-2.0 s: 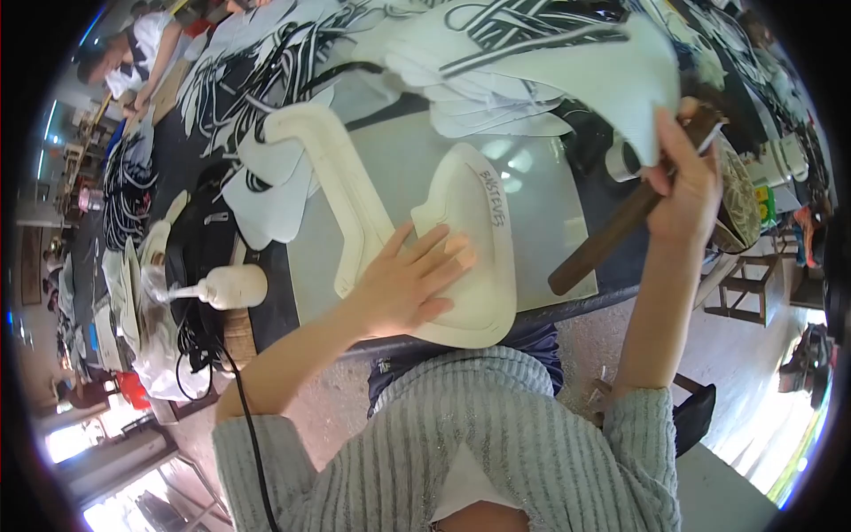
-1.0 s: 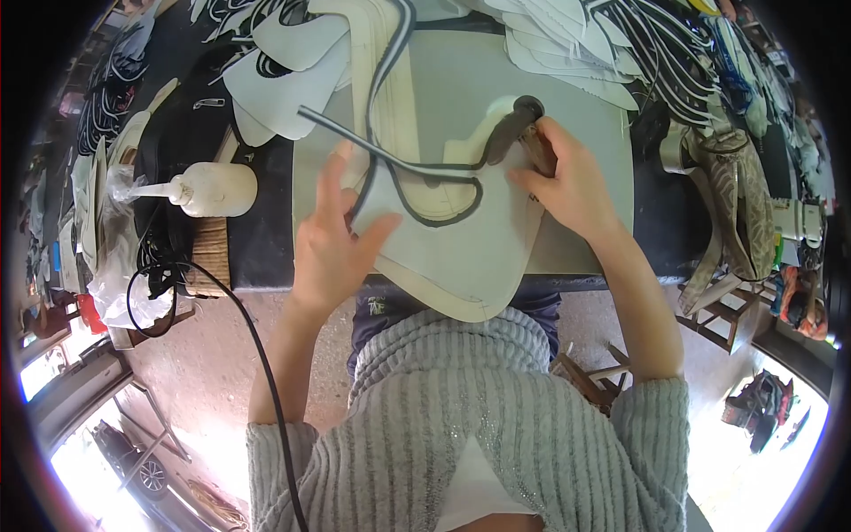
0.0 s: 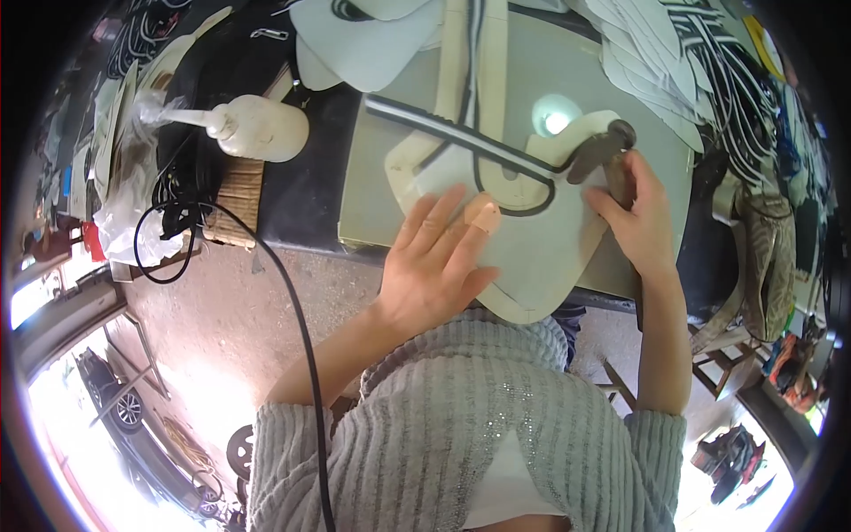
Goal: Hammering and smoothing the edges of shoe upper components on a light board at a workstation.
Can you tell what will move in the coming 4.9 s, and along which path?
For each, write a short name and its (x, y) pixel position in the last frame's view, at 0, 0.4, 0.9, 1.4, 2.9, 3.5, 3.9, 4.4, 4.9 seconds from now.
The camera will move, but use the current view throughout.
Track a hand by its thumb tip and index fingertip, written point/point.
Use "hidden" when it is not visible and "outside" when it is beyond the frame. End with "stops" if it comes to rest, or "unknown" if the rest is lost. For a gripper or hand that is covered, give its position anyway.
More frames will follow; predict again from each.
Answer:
hammer with wooden handle: (617, 176) (621, 180) (627, 189) (624, 186) (619, 176) (642, 157) (636, 158) (642, 161) (629, 150)
white shoe upper with striped straps: (521, 242) (514, 235) (517, 233) (512, 233) (535, 221) (554, 200) (556, 189) (556, 189) (550, 195)
cream shoe pattern template board: (516, 194) (516, 194) (516, 194) (516, 194) (506, 176) (506, 172) (504, 165) stops
left hand: (489, 267)/(489, 212) (485, 257)/(462, 185) (492, 273)/(492, 215) (489, 275)/(494, 214) (498, 250)/(526, 201) (520, 252)/(560, 219) (559, 244)/(582, 159) (559, 237)/(585, 175) (562, 242)/(587, 184)
right hand: (590, 192)/(614, 175) (590, 187)/(608, 175) (595, 189)/(610, 176) (592, 190)/(606, 174) (595, 178)/(609, 170) (621, 157)/(635, 152) (616, 162)/(631, 152) (610, 169)/(635, 158) (599, 164)/(631, 151)

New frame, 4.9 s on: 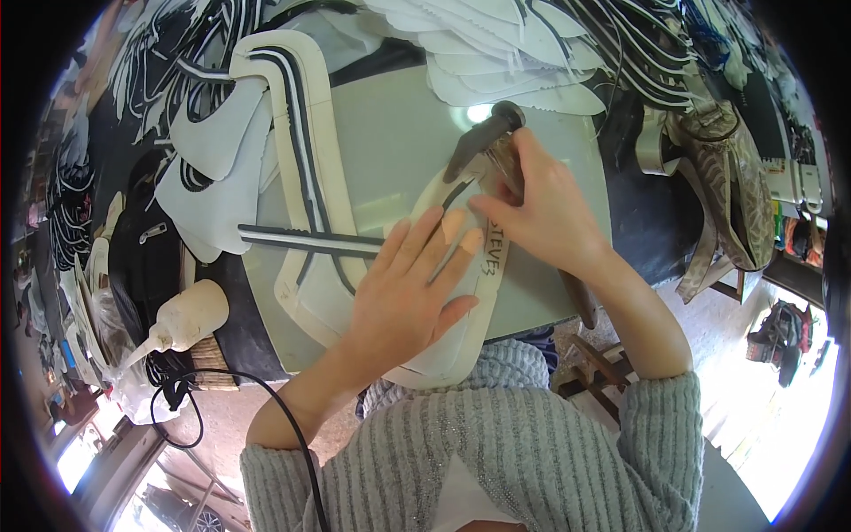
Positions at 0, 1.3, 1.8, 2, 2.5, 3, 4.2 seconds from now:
hammer with wooden handle: (509, 168) (513, 169) (520, 163) (521, 163) (574, 160) (533, 211) (525, 208)
white shoe upper with striped straps: (425, 282) (406, 327) (395, 322) (389, 323) (414, 311) (420, 314) (425, 306)
left hand: (472, 300)/(473, 234) (388, 353)/(369, 325) (419, 378)/(406, 364) (424, 385)/(410, 362) (439, 236)/(427, 180) (419, 246)/(401, 179) (441, 236)/(428, 185)
right hand: (481, 204)/(513, 167) (501, 190)/(513, 155) (504, 189)/(513, 151) (504, 191)/(510, 151) (536, 169)/(545, 161) (524, 227)/(549, 221) (520, 226)/(540, 220)

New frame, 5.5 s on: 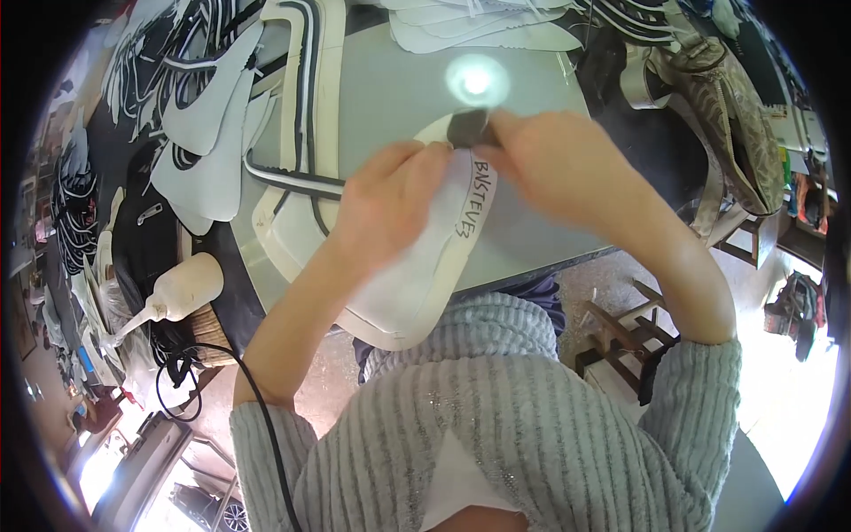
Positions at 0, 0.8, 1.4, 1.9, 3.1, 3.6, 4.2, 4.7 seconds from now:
left hand: (437, 176)/(448, 157) (440, 157)/(418, 129) (432, 168)/(417, 134) (444, 152)/(426, 111) (427, 183)/(405, 150) (424, 189)/(418, 165) (431, 188)/(434, 174) (421, 191)/(403, 166)

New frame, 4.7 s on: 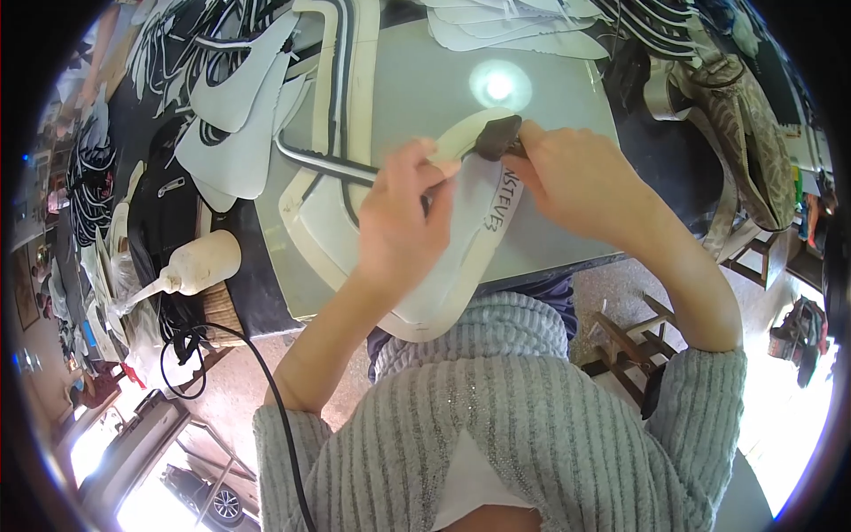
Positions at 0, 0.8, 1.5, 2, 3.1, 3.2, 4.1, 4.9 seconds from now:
hammer with wooden handle: (512, 145) (507, 153) (523, 126) (506, 164) (484, 177) (483, 182) (484, 191) (466, 193)
left hand: (449, 183)/(434, 157) (452, 190)/(460, 179) (457, 192)/(461, 184) (439, 201)/(431, 172) (437, 202)/(455, 195) (439, 205)/(453, 199) (421, 209)/(435, 191) (421, 234)/(432, 208)
right hand: (509, 161)/(536, 157) (502, 171)/(533, 169) (506, 148)/(541, 146) (497, 180)/(530, 173) (477, 194)/(513, 185) (480, 198)/(514, 188) (481, 203)/(513, 196) (471, 210)/(502, 201)

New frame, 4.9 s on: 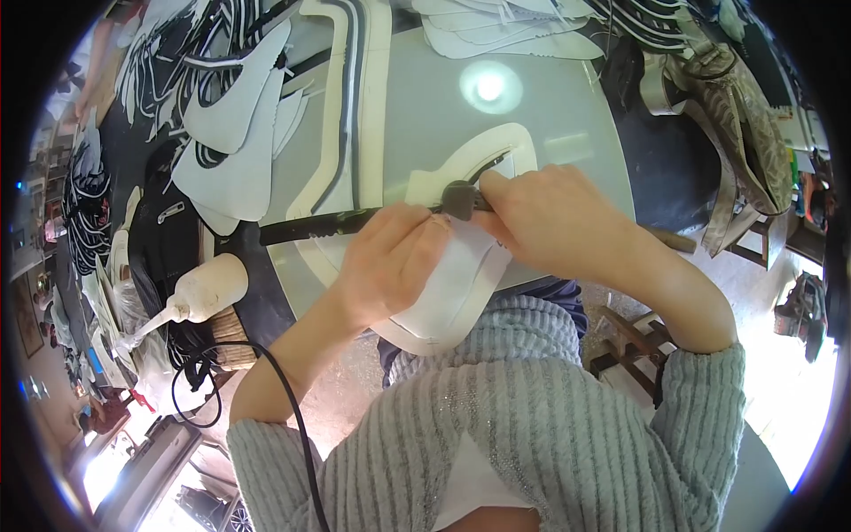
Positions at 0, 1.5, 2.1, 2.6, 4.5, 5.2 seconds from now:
hammer with wooden handle: (475, 202) (453, 180) (461, 186) (437, 228) (452, 237) (559, 181)
white shoe upper with striped straps: (441, 269) (413, 280) (409, 284) (393, 283) (405, 296) (480, 259)
cream shoe pattern template board: (396, 223) (379, 232) (386, 237) (380, 238) (380, 238) (444, 217)
left hand: (431, 246)/(443, 221) (416, 275)/(392, 250) (438, 283)/(445, 260) (448, 279)/(451, 253) (403, 279)/(392, 263) (470, 280)/(450, 215)
right hand: (481, 219)/(510, 208) (428, 214)/(424, 184) (405, 186)/(419, 177) (434, 244)/(472, 225) (447, 266)/(479, 253) (534, 205)/(540, 190)

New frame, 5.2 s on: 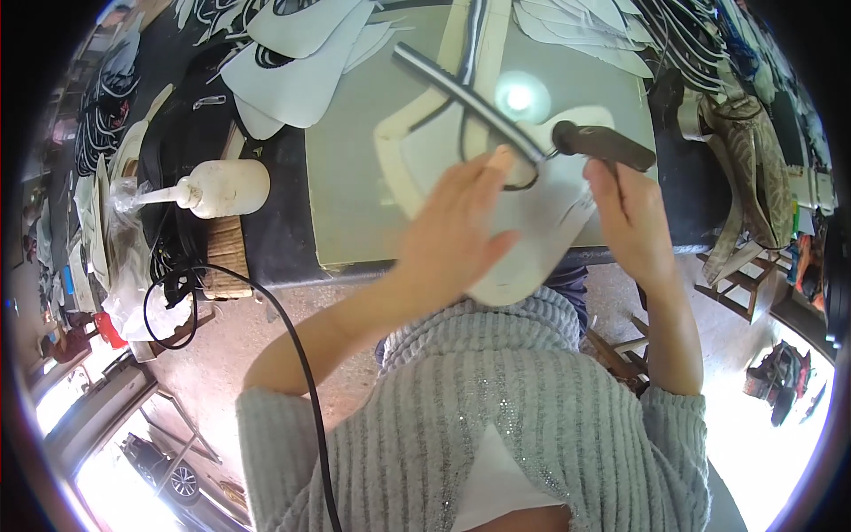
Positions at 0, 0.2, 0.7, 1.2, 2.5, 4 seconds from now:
hammer with wooden handle: (608, 157) (624, 179) (581, 185) (585, 186) (556, 195) (667, 159)
white shoe upper with striped straps: (521, 215) (545, 206) (540, 217) (535, 214) (523, 217) (585, 210)
cream shoe pattern template board: (499, 166) (526, 154) (521, 155) (521, 155) (521, 155) (567, 166)
left hand: (503, 238)/(504, 166) (529, 212)/(525, 134) (522, 208)/(533, 169) (505, 206)/(522, 156) (487, 193)/(508, 133) (526, 231)/(513, 151)
right hand: (585, 170)/(587, 164) (608, 185)/(609, 182) (573, 194)/(594, 200) (573, 198)/(596, 205) (547, 208)/(572, 211) (655, 114)/(645, 110)

